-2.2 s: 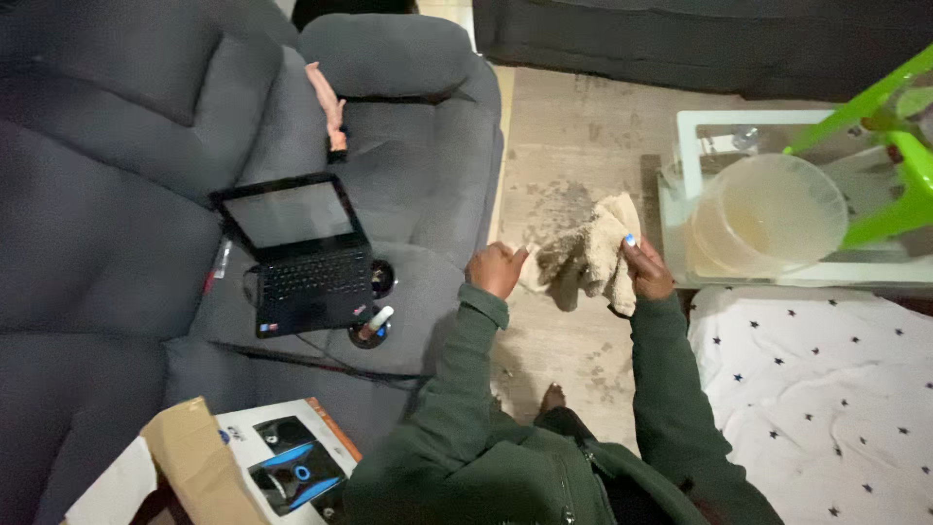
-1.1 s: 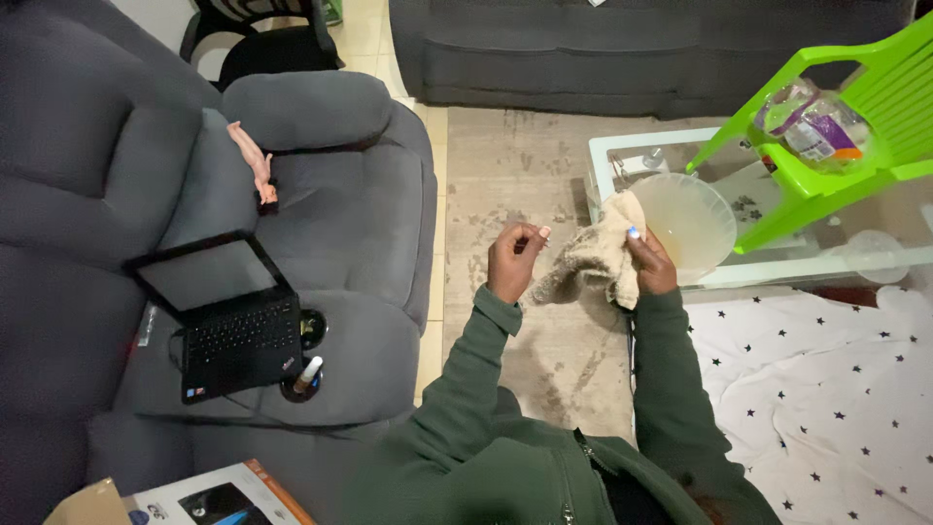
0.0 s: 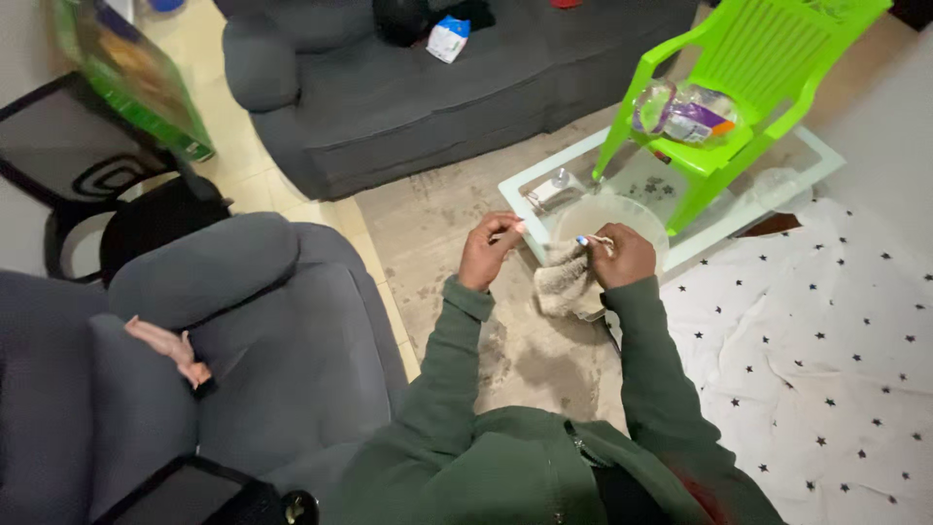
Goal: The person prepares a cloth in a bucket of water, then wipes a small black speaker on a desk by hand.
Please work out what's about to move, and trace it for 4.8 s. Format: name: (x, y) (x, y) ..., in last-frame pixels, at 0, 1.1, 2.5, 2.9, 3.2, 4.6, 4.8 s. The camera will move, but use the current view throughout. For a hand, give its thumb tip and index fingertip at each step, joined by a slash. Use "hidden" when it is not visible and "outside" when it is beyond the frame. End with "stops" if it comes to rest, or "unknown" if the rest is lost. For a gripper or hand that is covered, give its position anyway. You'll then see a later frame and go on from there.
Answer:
beige cleaning cloth: (566, 281) (579, 291) (599, 288) (585, 283) (572, 275) (558, 255) (564, 259)
left hand: (517, 232)/(519, 231) (582, 261)/(586, 253) (606, 252)/(609, 250) (586, 229)/(584, 234) (561, 212)/(571, 223) (544, 196)/(562, 192) (545, 195)/(560, 191)
right hand: (589, 240)/(597, 241) (587, 270)/(593, 268) (629, 255)/(635, 245) (626, 260)/(627, 257) (581, 301)/(598, 276) (592, 240)/(593, 236) (618, 235)/(609, 235)

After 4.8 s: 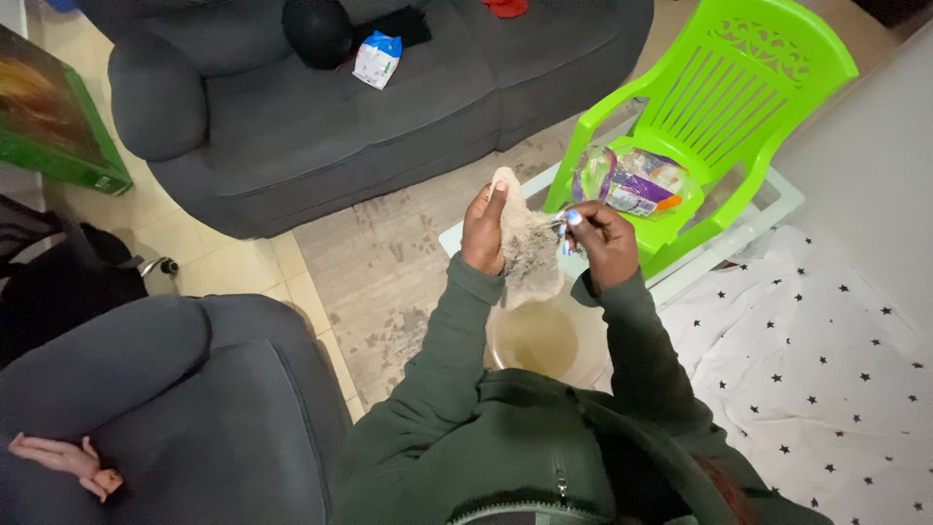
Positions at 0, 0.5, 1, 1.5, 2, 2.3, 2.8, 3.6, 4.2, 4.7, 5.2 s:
beige cleaning cloth: (526, 248) (544, 227) (544, 239) (555, 250) (536, 299) (541, 286) (538, 313) (524, 341) (514, 326) (531, 288) (545, 246)
left hand: (500, 185)/(516, 178) (557, 237)/(537, 180) (550, 215)/(544, 179) (566, 242)/(565, 219) (550, 254)/(540, 273) (536, 245)/(537, 260) (546, 254)/(535, 276) (521, 290)/(518, 305) (508, 295)/(513, 298) (530, 268)/(525, 258) (536, 231)/(532, 217)
right hand: (576, 218)/(567, 219) (600, 200)/(587, 203) (608, 194)/(593, 199) (581, 211)/(574, 219) (566, 244)/(567, 255) (566, 246)/(565, 265) (546, 279)/(549, 286) (526, 262)/(521, 258) (533, 210)/(526, 197) (541, 276)/(538, 274) (562, 227)/(563, 225)

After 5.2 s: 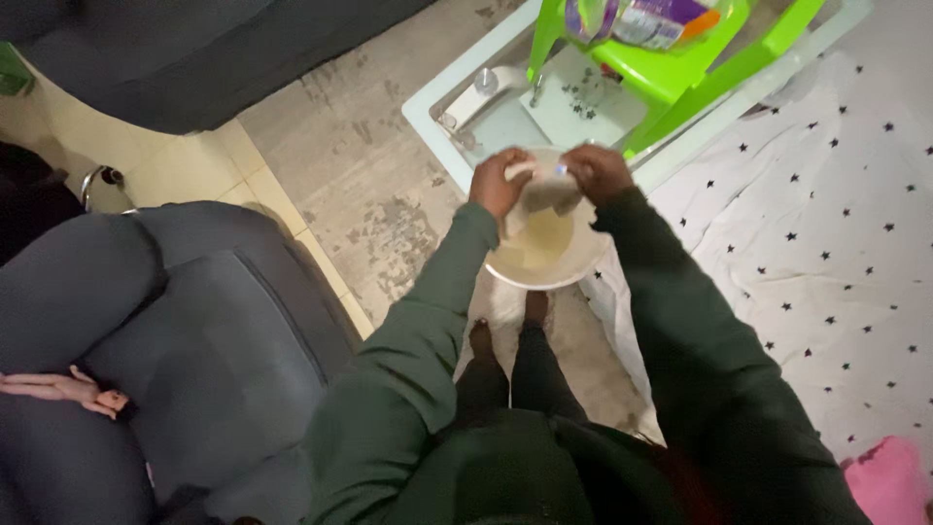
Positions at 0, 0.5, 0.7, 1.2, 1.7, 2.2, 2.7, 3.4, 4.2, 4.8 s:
beige cleaning cloth: (542, 190) (591, 131) (572, 152) (540, 158) (541, 161) (521, 175) (526, 166) stops
left hand: (532, 172)/(528, 155) (563, 107)/(560, 105) (547, 149)/(543, 143) (522, 185)/(528, 173) (525, 182)/(526, 162) (526, 176)/(522, 164) (510, 160)/(513, 161) (519, 150)/(526, 155) (521, 155)/(523, 151) (517, 145)/(519, 152)
right hand: (563, 167)/(564, 165) (614, 105)/(617, 98) (592, 149)/(590, 144) (544, 201)/(536, 186) (522, 196)/(524, 179) (504, 170)/(507, 169) (541, 150)/(543, 146) (522, 172)/(522, 171) (531, 152)/(530, 152) (544, 197)/(543, 192)

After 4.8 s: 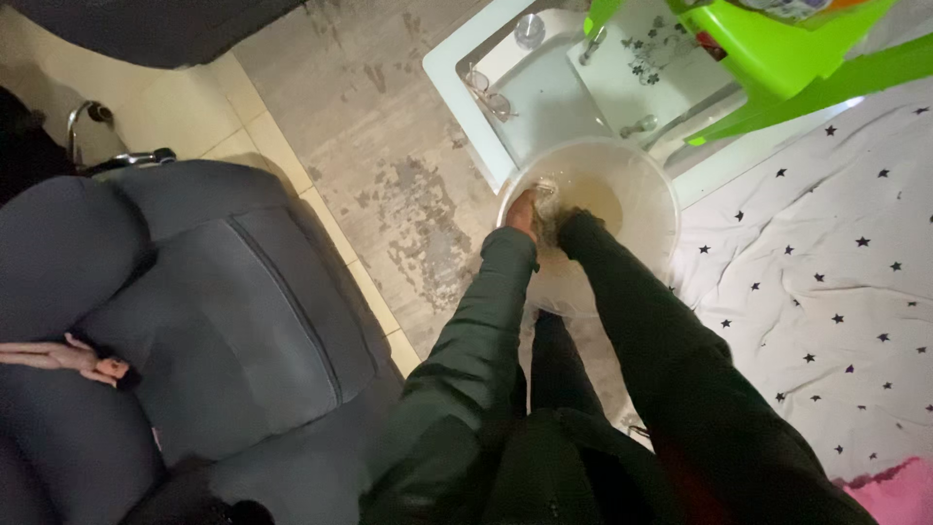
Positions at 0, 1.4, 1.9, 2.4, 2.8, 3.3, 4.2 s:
beige cleaning cloth: (545, 206) (552, 237) (548, 260) (551, 280) (547, 251) (547, 252) (550, 261)
left hand: (531, 186)/(532, 191) (541, 224)/(555, 222) (556, 266)/(564, 256) (552, 275)/(563, 271) (570, 269)/(566, 256) (568, 265)/(553, 256) (565, 260)/(563, 264)
right hand: (560, 242)/(558, 235) (561, 224)/(575, 204) (558, 257)/(538, 245) (557, 268)/(539, 234) (537, 234)/(534, 234) (543, 200)/(542, 232) (549, 215)/(544, 221)

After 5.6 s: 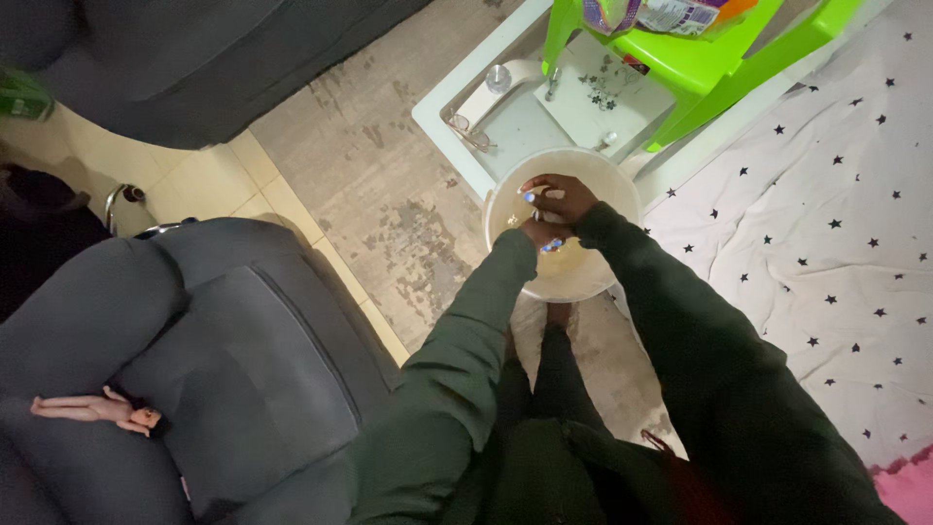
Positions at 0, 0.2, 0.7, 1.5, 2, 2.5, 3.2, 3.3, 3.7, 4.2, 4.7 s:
beige cleaning cloth: (541, 210) (539, 212) (530, 219) (527, 228) (517, 258) (532, 245) (608, 327) (614, 330) (652, 339) (691, 333) (754, 398)
left hand: (574, 227)/(575, 229) (579, 226)/(556, 199) (542, 231)/(529, 229) (536, 240)/(526, 231) (534, 271)/(523, 266) (551, 265)/(541, 250) (604, 313)/(603, 292) (611, 308)/(616, 295) (656, 289)/(655, 303) (670, 263)/(658, 276) (754, 377)/(737, 374)
right hand: (532, 199)/(524, 189) (528, 185)/(527, 187) (531, 212)/(529, 200) (531, 192)/(526, 202) (512, 249)/(511, 239) (548, 247)/(541, 228) (614, 345)/(634, 311) (628, 342)/(649, 313) (705, 357)/(706, 332) (731, 417)/(746, 413) (749, 496)/(773, 485)

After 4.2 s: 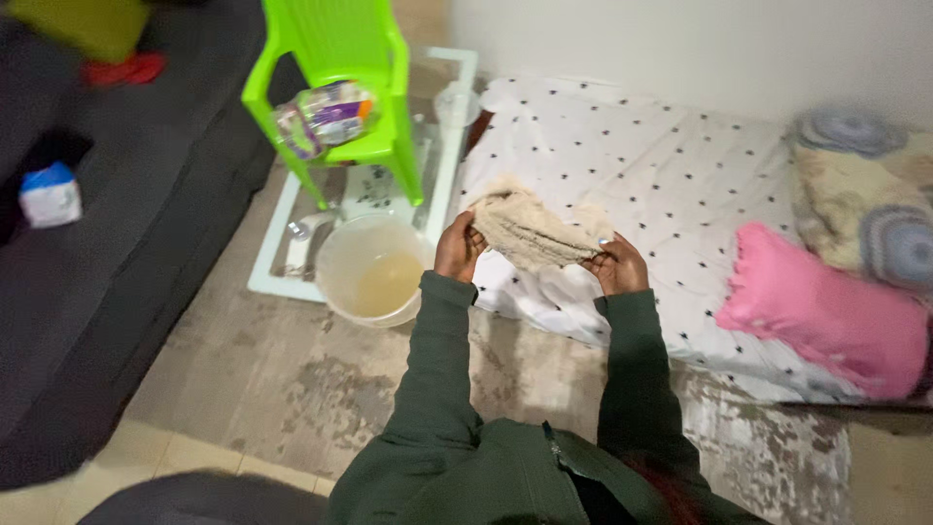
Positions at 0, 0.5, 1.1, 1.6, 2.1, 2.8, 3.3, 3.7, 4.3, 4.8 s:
beige cleaning cloth: (535, 229) (597, 223) (737, 312) (807, 375) (839, 358) outside outside outside outside outside
left hand: (475, 211)/(478, 225) (583, 213)/(576, 221) (729, 259)/(746, 266) (766, 352)/(787, 337) (857, 244)/(883, 253) outside outside outside outside outside
right hand: (608, 243)/(613, 230) (662, 270)/(665, 249) (780, 317)/(775, 306) (816, 371)/(844, 371) (864, 370)/(888, 367) outside outside outside outside outside

